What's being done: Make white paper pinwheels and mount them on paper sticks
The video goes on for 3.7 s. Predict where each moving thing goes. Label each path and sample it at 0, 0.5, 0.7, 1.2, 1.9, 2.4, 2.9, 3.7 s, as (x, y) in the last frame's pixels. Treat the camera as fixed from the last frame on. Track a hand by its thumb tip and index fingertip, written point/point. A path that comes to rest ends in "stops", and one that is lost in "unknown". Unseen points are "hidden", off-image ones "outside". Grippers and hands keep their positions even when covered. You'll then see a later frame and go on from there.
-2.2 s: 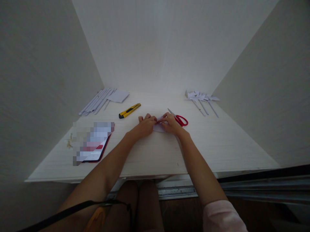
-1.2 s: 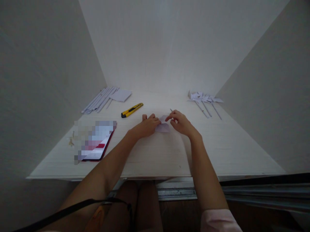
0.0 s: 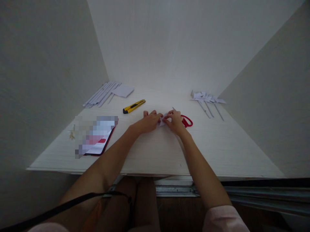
white paper pinwheel: (163, 121) (162, 121) (162, 122) (162, 121) (160, 121) (163, 120) (164, 120) (162, 112)
left hand: (154, 122)/(162, 120) (155, 121)/(163, 118) (156, 121)/(163, 120) (156, 121)/(162, 120) (154, 116)/(152, 112) (162, 118)/(157, 120) (163, 122)/(158, 118) (162, 113)/(160, 115)
right hand: (164, 119)/(163, 120) (162, 120)/(163, 121) (162, 120)/(163, 120) (162, 122)/(161, 122) (164, 123)/(161, 123) (170, 127)/(161, 122) (170, 127)/(162, 123) (172, 123)/(162, 112)

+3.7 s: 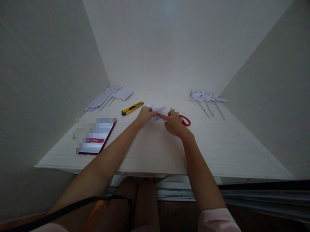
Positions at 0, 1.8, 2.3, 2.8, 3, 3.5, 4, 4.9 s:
yellow utility knife: (132, 108) (132, 108) (131, 108) (143, 90) (162, 102) (170, 109) (171, 110) hidden
right hand: (168, 122)/(158, 113) (133, 106)/(133, 108) (130, 111)/(134, 108) (139, 86)/(139, 89) (161, 97)/(158, 102) (169, 106)/(169, 110) (171, 106)/(170, 110) unknown

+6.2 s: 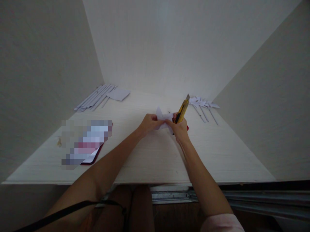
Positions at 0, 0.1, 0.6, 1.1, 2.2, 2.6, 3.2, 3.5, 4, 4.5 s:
white paper pinwheel: (164, 120) (164, 120) (162, 120) (156, 124) (157, 127) stops
yellow utility knife: (182, 112) (182, 112) (177, 113) (178, 130) (170, 133) (168, 133) (167, 133) stops
left hand: (165, 121)/(164, 122) (165, 121)/(164, 122) (161, 121)/(160, 123) (155, 125)/(153, 125) (155, 127)/(154, 124) (156, 127)/(156, 122) (153, 127)/(155, 123) stops
right hand: (166, 120)/(173, 118) (166, 120)/(174, 118) (165, 119)/(171, 120) (173, 126)/(176, 129) (167, 133)/(171, 138) (167, 134)/(170, 139) (166, 135)/(168, 139) stops

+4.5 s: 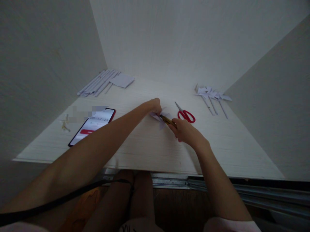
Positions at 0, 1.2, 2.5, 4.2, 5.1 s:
white paper pinwheel: (162, 119) (164, 109) (173, 117) hidden (162, 106)
yellow utility knife: (170, 123) (192, 114) (132, 97) stops
left hand: (159, 117)/(158, 111) (159, 109)/(157, 110) (169, 118)/(166, 119) unknown
right hand: (169, 125)/(171, 129) (196, 102)/(188, 106) (129, 91)/(132, 94) (145, 97)/(145, 99) (164, 110)/(163, 112)

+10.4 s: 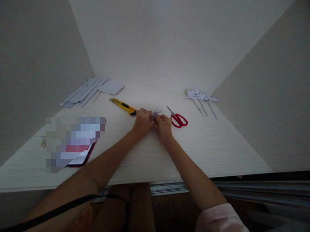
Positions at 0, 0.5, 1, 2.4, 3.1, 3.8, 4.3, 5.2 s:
left hand: (151, 116)/(153, 117) (151, 114)/(152, 115) (151, 114)/(153, 114) (151, 114)/(153, 114) (150, 111)/(150, 114) (151, 111)/(151, 104) (159, 116)/(157, 105) (155, 115)/(156, 116)
right hand: (155, 117)/(157, 118) (154, 116)/(155, 118) (154, 116)/(157, 118) (154, 116)/(157, 118) (156, 115)/(158, 116) (166, 117)/(162, 117) (158, 114)/(160, 115) (168, 105)/(164, 110)

